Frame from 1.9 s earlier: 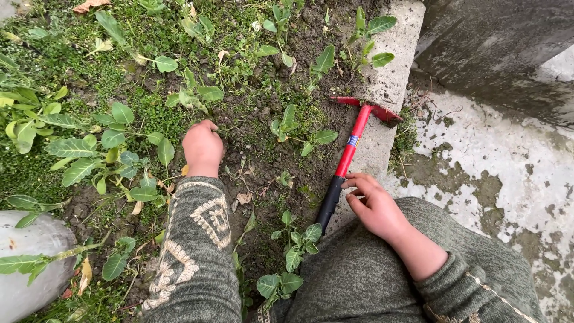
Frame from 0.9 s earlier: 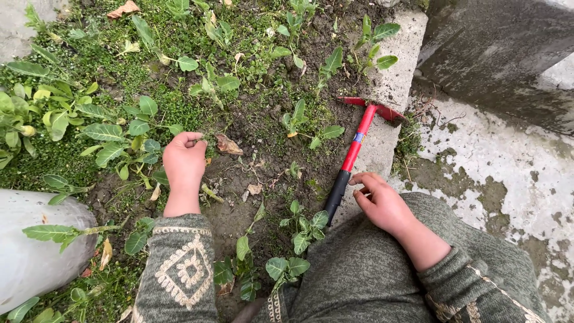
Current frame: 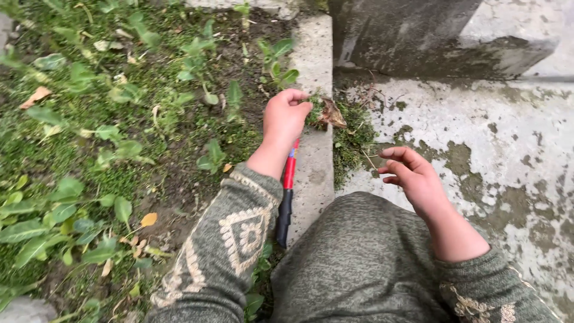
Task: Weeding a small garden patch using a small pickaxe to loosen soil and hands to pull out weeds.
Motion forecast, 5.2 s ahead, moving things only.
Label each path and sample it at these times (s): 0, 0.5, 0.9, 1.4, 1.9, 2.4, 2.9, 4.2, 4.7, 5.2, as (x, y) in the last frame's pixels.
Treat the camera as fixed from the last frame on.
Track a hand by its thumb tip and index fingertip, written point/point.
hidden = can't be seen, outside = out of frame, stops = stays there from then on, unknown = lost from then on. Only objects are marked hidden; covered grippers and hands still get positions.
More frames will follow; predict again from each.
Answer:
red hand pickaxe with black grip: (291, 161) (291, 161) (291, 161) (291, 161) (291, 161) (302, 150) (305, 150) (304, 150) (281, 169) (281, 169)
yellow leaf with dry stem: (148, 220) (148, 220) (148, 220) (148, 220) (148, 220) (148, 220) (148, 220) (80, 228) (172, 193) (251, 188)
left hand: (313, 104)/(309, 95) (343, 103)/(343, 90) (324, 122)/(313, 125) (271, 177)/(267, 152) (184, 213)/(177, 198) (151, 258)/(146, 244) (150, 264)/(152, 251) (89, 246)/(91, 244) (177, 218)/(182, 213) (239, 207)/(245, 208)
right hand: (389, 162)/(383, 153) (391, 164)/(386, 154) (371, 164)/(368, 153) (311, 202)/(307, 191) (288, 212)/(288, 195) (304, 203)/(307, 192) (310, 202)/(309, 187) (308, 203)/(306, 190) (244, 238)/(227, 223) (267, 228)/(253, 213)

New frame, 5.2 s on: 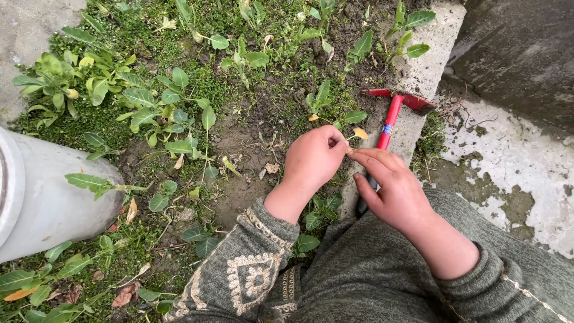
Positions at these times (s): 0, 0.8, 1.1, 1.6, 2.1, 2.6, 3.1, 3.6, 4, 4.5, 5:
red hand pickaxe with black grip: (387, 130) (387, 130) (387, 130) (387, 130) (410, 118) (328, 76) (146, 138) (84, 145) (74, 136) (128, 136) (106, 122)
yellow leaf with dry stem: (360, 134) (467, 125) (450, 141) hidden hidden hidden hidden hidden hidden hidden hidden
left hand: (343, 147)/(344, 150) (329, 151)/(330, 137) (292, 142)/(289, 126) (232, 144)/(227, 128) (147, 170)/(141, 154) (151, 171)/(142, 154) (206, 180)/(217, 161) (153, 182)/(154, 167) (128, 169)/(122, 160) (158, 166)/(156, 163) (142, 152)/(138, 149)
right hand: (356, 177)/(349, 158) (479, 133)/(476, 128) (378, 160)/(383, 143) (365, 174)/(375, 161) (400, 160)/(412, 147) (358, 154)/(351, 127) (228, 177)/(213, 153) (236, 198)/(213, 179) (279, 179)/(262, 167) (286, 180)/(270, 169) (287, 180)/(273, 171)

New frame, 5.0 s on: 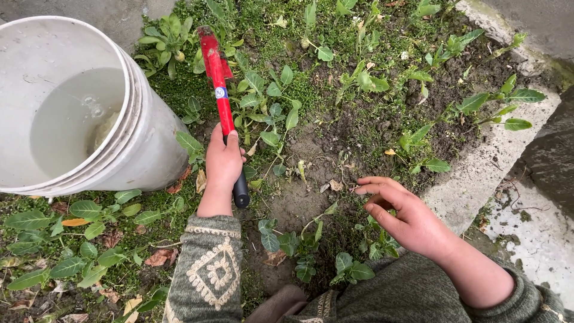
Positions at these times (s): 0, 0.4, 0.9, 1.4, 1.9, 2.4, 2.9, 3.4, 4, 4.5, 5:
red hand pickaxe with black grip: (221, 94) (237, 112) (237, 117) (216, 95) (219, 93) (217, 107) (228, 117) (237, 113) (233, 123) (226, 121) (213, 98)
left hand: (233, 131)/(224, 126) (245, 147)/(236, 142) (244, 150)/(235, 146) (226, 133)/(219, 129) (232, 131)/(223, 126) (223, 144)/(218, 142) (235, 151)/(231, 149) (245, 144)/(238, 142) (243, 154)/(243, 149) (238, 151)/(233, 146) (229, 140)/(231, 132)
right hand: (372, 206)/(357, 192) (376, 206)/(359, 192) (378, 205)/(362, 190) (384, 211)/(369, 195) (385, 213)/(370, 197) (392, 211)/(377, 195) (395, 216)/(380, 199) (395, 213)/(382, 195) (396, 216)/(382, 195) (402, 217)/(388, 196) (400, 217)/(387, 195)

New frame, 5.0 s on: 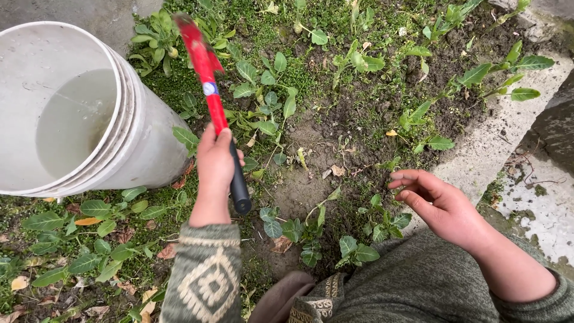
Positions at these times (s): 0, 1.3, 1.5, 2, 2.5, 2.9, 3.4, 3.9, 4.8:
red hand pickaxe with black grip: (210, 90) (232, 119) (216, 95) (222, 110) (342, 105) (490, 122) (500, 161) (470, 154) (469, 154)
leafy light green weed: (242, 121) (242, 121) (242, 121) (242, 121) (242, 121) (242, 121) (242, 121) (239, 112) (233, 97)
left hand: (229, 131)/(231, 122) (240, 150)/(242, 151) (234, 131)/(238, 131) (243, 144)/(245, 141) (368, 157)/(361, 137) (408, 172)/(409, 155) (259, 150)/(257, 145) (250, 129)/(249, 113) (225, 107)/(215, 102)
right hand: (404, 197)/(391, 175) (420, 201)/(407, 178) (425, 201)/(412, 179) (424, 202)/(413, 182) (377, 221)/(364, 204) (428, 211)/(434, 209) (443, 197)/(449, 209) (417, 210)/(433, 206) (434, 207)/(436, 198)

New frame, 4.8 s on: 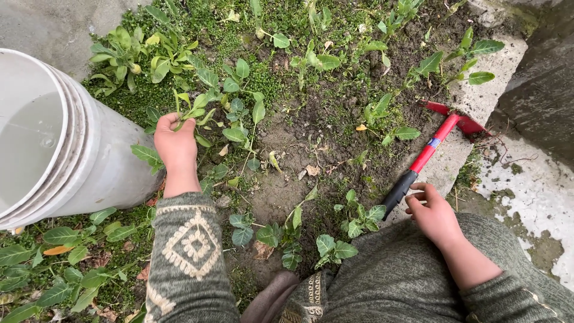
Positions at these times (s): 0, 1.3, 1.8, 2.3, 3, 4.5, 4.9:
leafy light green weed: (194, 111) (532, 168) (508, 171) stops
small yellow-green leaf: (233, 181) (233, 181) (233, 181) (233, 181) hidden (242, 187) (243, 191)
left hand: (190, 121)/(180, 117) (355, 179)/(353, 158) (288, 173)/(293, 164) (219, 157)/(222, 149) (242, 177)/(241, 176) (239, 143)/(243, 131) (246, 162)/(247, 159)
right hand: (409, 199)/(411, 189) (560, 159)/(556, 158) (459, 175)/(459, 162) (402, 211)/(397, 200) stops

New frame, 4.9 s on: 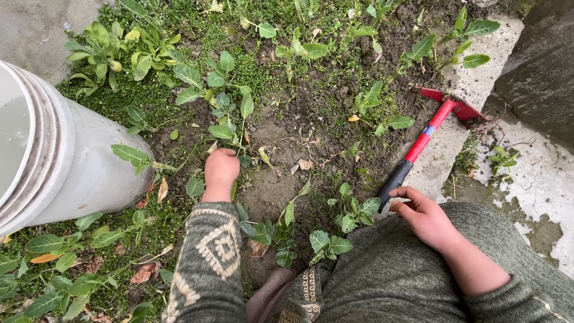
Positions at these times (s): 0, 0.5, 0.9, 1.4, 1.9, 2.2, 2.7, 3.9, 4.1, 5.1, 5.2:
small yellow-green leaf: (234, 190) hidden hidden hidden (295, 181) (388, 168) (512, 137) (493, 145) stops
small dry orange-brown leaf: (247, 136) (247, 136) (247, 136) (247, 136) (247, 136) (247, 136) (247, 136) (418, 187) (445, 190) (481, 170) (481, 170)
pale green wilted stalk: (265, 156) (265, 156) (265, 156) (265, 156) (265, 156) (265, 156) (265, 156) (265, 156) (265, 156) (265, 169) (267, 168)
left hand: (236, 160)/(237, 157) (242, 150)/(238, 151) (239, 150)/(238, 154) (239, 151)/(238, 154) (293, 149)/(298, 146) (399, 207)/(409, 200) (247, 157)/(253, 145) (414, 220)/(414, 207) (405, 213)/(411, 196) (254, 169)/(257, 176) (261, 168)/(260, 172)
right hand: (395, 205)/(389, 195) (396, 205)/(389, 195) (395, 205)/(388, 195) (395, 205)/(388, 195) (391, 208)/(381, 178) (400, 212)/(393, 187) (469, 191)/(474, 170) (414, 194)/(399, 188) (440, 194)/(426, 196) (420, 205)/(416, 193) (420, 205)/(416, 193)

